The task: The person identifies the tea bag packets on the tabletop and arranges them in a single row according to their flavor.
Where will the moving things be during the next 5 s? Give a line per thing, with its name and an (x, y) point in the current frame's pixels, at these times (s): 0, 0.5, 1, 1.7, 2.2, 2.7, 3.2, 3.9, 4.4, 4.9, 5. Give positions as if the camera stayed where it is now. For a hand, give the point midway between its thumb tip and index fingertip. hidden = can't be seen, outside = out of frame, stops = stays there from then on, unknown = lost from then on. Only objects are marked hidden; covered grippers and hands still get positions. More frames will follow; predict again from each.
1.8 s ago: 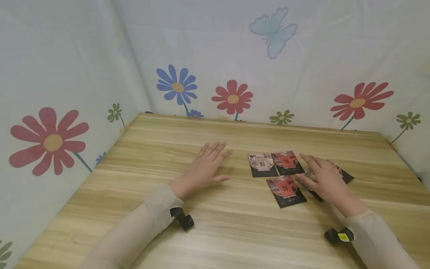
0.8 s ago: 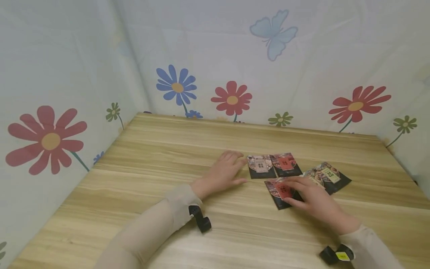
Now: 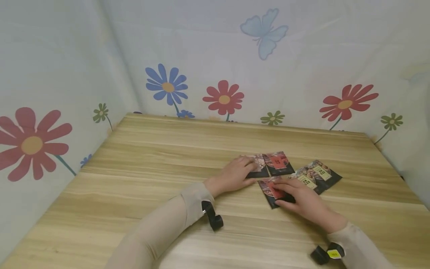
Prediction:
pale pink and black tea packet: (255, 166) (252, 167) (252, 169) (246, 173) (243, 176) (236, 181) (231, 183) (224, 187) (221, 188) stops
left hand: (252, 172) (250, 172) (250, 173) (245, 177) (240, 181) (234, 185) (228, 189) (221, 192) (217, 194) stops

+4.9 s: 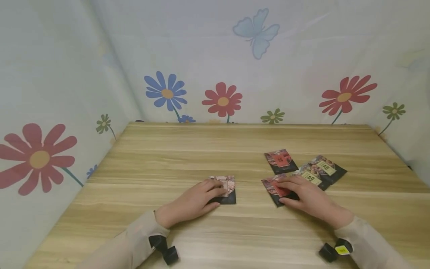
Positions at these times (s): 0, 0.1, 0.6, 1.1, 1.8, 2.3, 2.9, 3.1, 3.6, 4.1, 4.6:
red and black tea packet: (281, 191) (281, 191) (280, 189) (277, 188) (269, 187) (263, 187) (255, 188) (253, 188) stops
right hand: (272, 190) (272, 190) (269, 188) (266, 187) (257, 187) (251, 187) (244, 188) (242, 189) (238, 191) (241, 187) (259, 170)

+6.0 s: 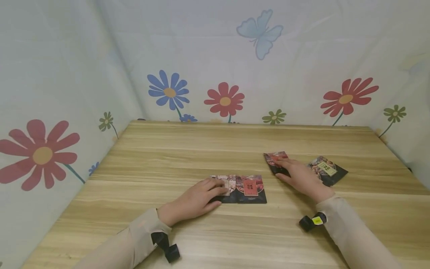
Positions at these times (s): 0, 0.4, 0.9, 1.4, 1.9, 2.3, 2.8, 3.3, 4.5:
red and black tea packet: (280, 164) (278, 165) (277, 166) (275, 168) (274, 171) (274, 175) (274, 179) (275, 183) (278, 186)
right hand: (270, 167) (269, 167) (267, 169) (265, 170) (264, 174) (264, 177) (265, 182) (266, 187) (279, 179)

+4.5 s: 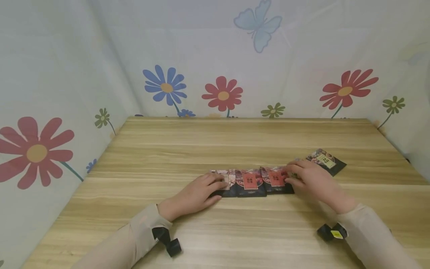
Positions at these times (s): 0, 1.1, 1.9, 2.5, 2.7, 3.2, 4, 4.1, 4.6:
right hand: (279, 174) (298, 171) (297, 172) (298, 172) (298, 173) (298, 174) (294, 179) stops

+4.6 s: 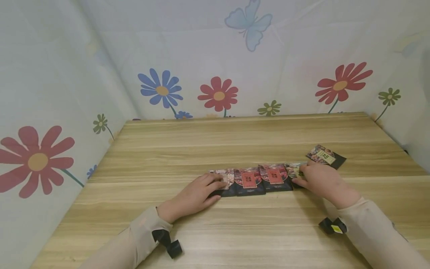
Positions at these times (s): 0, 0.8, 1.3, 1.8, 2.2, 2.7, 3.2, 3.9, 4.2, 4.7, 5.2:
right hand: (291, 178) (292, 177) (294, 172) (299, 165) (303, 161) (306, 161) (308, 160) stops

